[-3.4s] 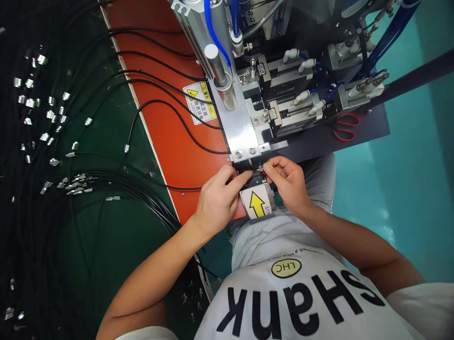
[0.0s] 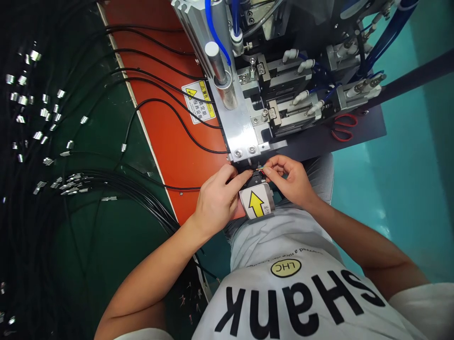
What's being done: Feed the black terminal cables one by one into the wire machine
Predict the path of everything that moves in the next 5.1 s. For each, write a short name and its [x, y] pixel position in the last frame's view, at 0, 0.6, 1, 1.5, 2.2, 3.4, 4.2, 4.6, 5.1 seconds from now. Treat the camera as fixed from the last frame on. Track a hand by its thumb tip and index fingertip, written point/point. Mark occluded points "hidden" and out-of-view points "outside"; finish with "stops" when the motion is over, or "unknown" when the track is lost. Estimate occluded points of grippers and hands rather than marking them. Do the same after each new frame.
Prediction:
black terminal cable: [160, 183] [161, 183] [160, 184] [161, 183] [161, 184] [156, 185] [152, 180] [145, 168] [127, 163]
left hand: [238, 183]/[252, 174] [239, 183]/[253, 173] [239, 182]/[252, 173] [241, 183]/[253, 173] [241, 182]/[254, 173] [242, 184]/[250, 177] [227, 198]/[234, 181] [222, 207]/[230, 184] [222, 209]/[228, 186]
right hand: [263, 169]/[266, 171] [266, 169]/[267, 172] [263, 166]/[266, 169] [264, 164]/[265, 171] [268, 168]/[266, 175] [267, 166]/[267, 170] [266, 165]/[268, 169] [262, 164]/[267, 173] [282, 176]/[279, 180]

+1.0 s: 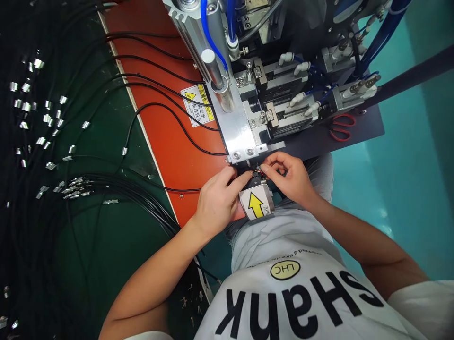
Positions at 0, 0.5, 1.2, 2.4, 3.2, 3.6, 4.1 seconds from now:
black terminal cable: [160, 186] [161, 185] [161, 186] [156, 187] [153, 183] [145, 171] [128, 166]
left hand: [238, 183]/[251, 174] [240, 184]/[252, 174] [241, 183]/[253, 174] [241, 185]/[249, 178] [227, 199]/[233, 183] [222, 208]/[230, 186] [222, 210]/[228, 187]
right hand: [262, 167]/[265, 169] [263, 165]/[264, 171] [267, 168]/[265, 176] [266, 167]/[266, 171] [265, 166]/[267, 170] [261, 165]/[266, 174] [281, 176]/[278, 181]

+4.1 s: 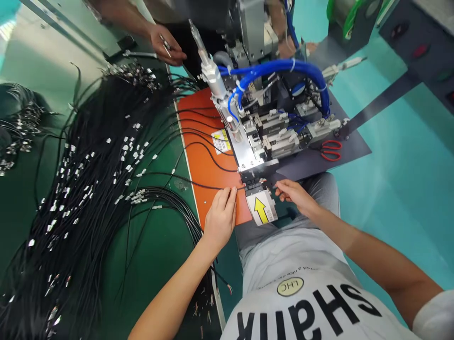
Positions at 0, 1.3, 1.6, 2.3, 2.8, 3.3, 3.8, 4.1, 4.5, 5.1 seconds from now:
black terminal cable: [181, 178] [178, 154] [172, 161] stops
black terminal cable: hidden hidden hidden [148, 215] [164, 217] [186, 188] [189, 191] [191, 189] [192, 189] [193, 192]
left hand: [234, 208]/[238, 189] [172, 160]/[172, 162] [176, 178]/[180, 175] [151, 223]/[158, 220] [160, 216]/[173, 216] [226, 215]/[232, 211] [250, 202]/[252, 202] [256, 199]/[257, 200] [256, 199]/[260, 197] [254, 203]/[260, 201]
right hand: [277, 184]/[277, 190] [301, 191]/[299, 193] [308, 194]/[306, 195] [299, 202]/[297, 205] [260, 231]/[245, 208] [254, 219]/[248, 212] [260, 204]/[257, 194] [260, 196]/[261, 196] [263, 198]/[264, 196] [264, 200]/[261, 200]

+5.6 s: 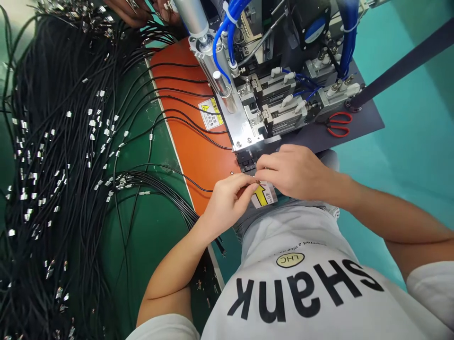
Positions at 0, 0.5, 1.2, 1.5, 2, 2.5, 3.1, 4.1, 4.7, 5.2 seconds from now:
black terminal cable: [179, 173] [178, 181] [177, 183] [178, 183] [179, 185] stops
left hand: [257, 188]/[260, 187] [257, 181]/[254, 180] [251, 174]/[252, 176] [253, 177]/[254, 178] [253, 177]/[254, 177] [256, 181]/[252, 182] [255, 178]/[254, 184] [256, 181]/[256, 185] [262, 191]/[260, 192] [256, 179]/[252, 182]
right hand: [266, 174]/[261, 180] [261, 179]/[261, 179] [257, 178]/[259, 178] [259, 175]/[260, 175] [257, 180]/[258, 185] [259, 185]/[261, 190] [263, 180]/[263, 181] [260, 185]/[262, 182] [262, 184]/[264, 188] [262, 181]/[262, 182]

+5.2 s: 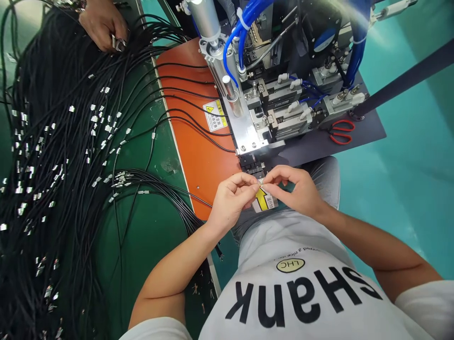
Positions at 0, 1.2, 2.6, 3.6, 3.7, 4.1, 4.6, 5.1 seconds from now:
black terminal cable: [183, 191] [178, 189] [186, 158] [185, 157] [184, 157] [184, 158] stops
left hand: [261, 185]/[256, 187] [259, 195]/[262, 193] [248, 173]/[257, 164] [251, 173]/[257, 164] [250, 173]/[258, 164] [250, 172]/[257, 164] stops
right hand: [266, 187]/[266, 187] [266, 188]/[268, 193] [265, 161]/[267, 163] [267, 160]/[267, 161] [266, 160]/[266, 161] [266, 160]/[267, 162] [264, 159]/[264, 160] [265, 160]/[267, 164]

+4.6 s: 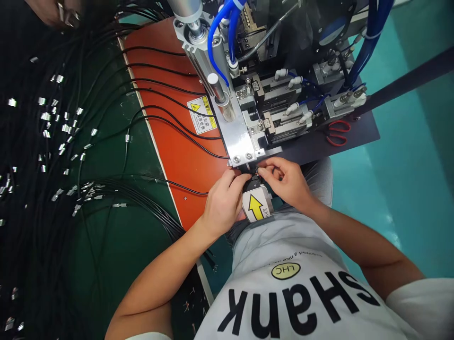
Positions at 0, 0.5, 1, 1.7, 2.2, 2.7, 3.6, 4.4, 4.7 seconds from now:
black terminal cable: [163, 180] [166, 180] [163, 176] [164, 179] [161, 177] [157, 177] [116, 182] [71, 137] [71, 137]
left hand: [241, 186]/[252, 176] [243, 187]/[250, 178] [240, 186]/[248, 177] [241, 186]/[248, 178] [224, 205]/[232, 184] [226, 206]/[232, 184] [218, 188]/[219, 163] [153, 198]/[156, 196] [153, 240]/[149, 244]
right hand: [260, 170]/[260, 170] [261, 170]/[263, 174] [266, 178]/[264, 180] [260, 170]/[263, 174] [258, 171]/[262, 175] [259, 172]/[266, 176] [291, 189]/[287, 189] [311, 192]/[307, 193] [298, 205]/[293, 205]

